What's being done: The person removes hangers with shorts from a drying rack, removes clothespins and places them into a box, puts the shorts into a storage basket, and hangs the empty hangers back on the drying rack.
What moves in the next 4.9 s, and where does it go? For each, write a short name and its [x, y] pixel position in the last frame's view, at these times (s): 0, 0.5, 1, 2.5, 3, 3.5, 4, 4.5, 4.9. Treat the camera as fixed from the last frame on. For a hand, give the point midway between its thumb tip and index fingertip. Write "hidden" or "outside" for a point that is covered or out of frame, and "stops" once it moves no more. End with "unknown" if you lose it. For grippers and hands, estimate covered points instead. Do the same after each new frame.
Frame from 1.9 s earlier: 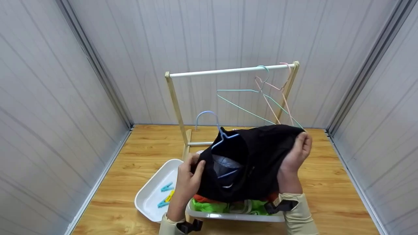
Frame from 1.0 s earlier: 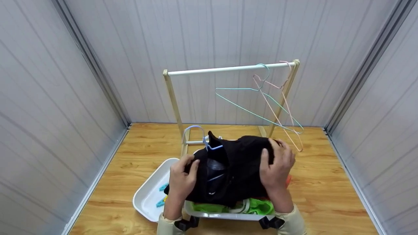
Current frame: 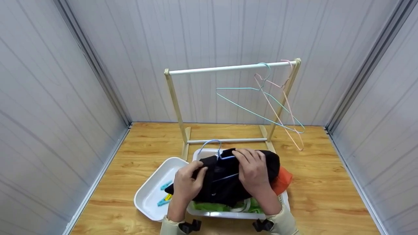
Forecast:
blue wire hanger: [221, 166] [221, 165] [220, 167] [213, 165] [212, 165] [214, 164] [215, 165] [212, 165] [215, 161]
left hand: [204, 166] [204, 166] [203, 166] [192, 161] [193, 162] [200, 158] [202, 159] [199, 159] [203, 155]
right hand: [235, 154] [246, 152] [253, 154] [272, 154] [275, 158] [268, 155] [259, 151] [266, 157] [273, 152]

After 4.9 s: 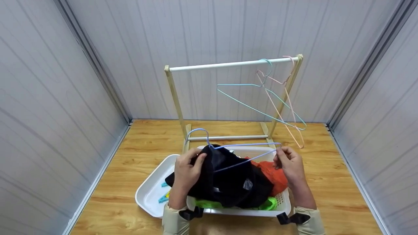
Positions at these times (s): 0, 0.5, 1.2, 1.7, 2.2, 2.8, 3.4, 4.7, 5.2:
black garment: [225, 180] [231, 181] [235, 179] [236, 178] [234, 179] [235, 180] [235, 181] stops
blue wire hanger: [216, 158] [225, 160] [242, 158] [244, 157] [244, 158] [248, 159] [253, 160] [254, 151] [250, 149]
left hand: [204, 153] [213, 154] [228, 151] [228, 152] [218, 156] [205, 163] [200, 172] [205, 177] [205, 176]
right hand: [274, 149] [269, 151] [287, 154] [291, 154] [292, 156] [295, 158] [301, 160] [307, 160] [300, 160]

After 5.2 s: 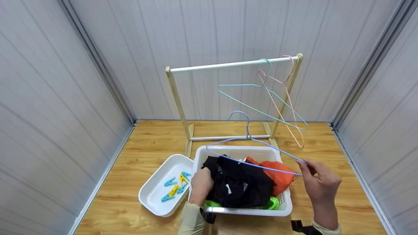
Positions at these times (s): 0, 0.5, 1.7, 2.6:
blue wire hanger: [250, 148] [247, 139] [231, 121] [229, 104]
left hand: [207, 176] [205, 174] [199, 162] [172, 99]
right hand: [300, 159] [294, 158] [270, 136] [264, 122]

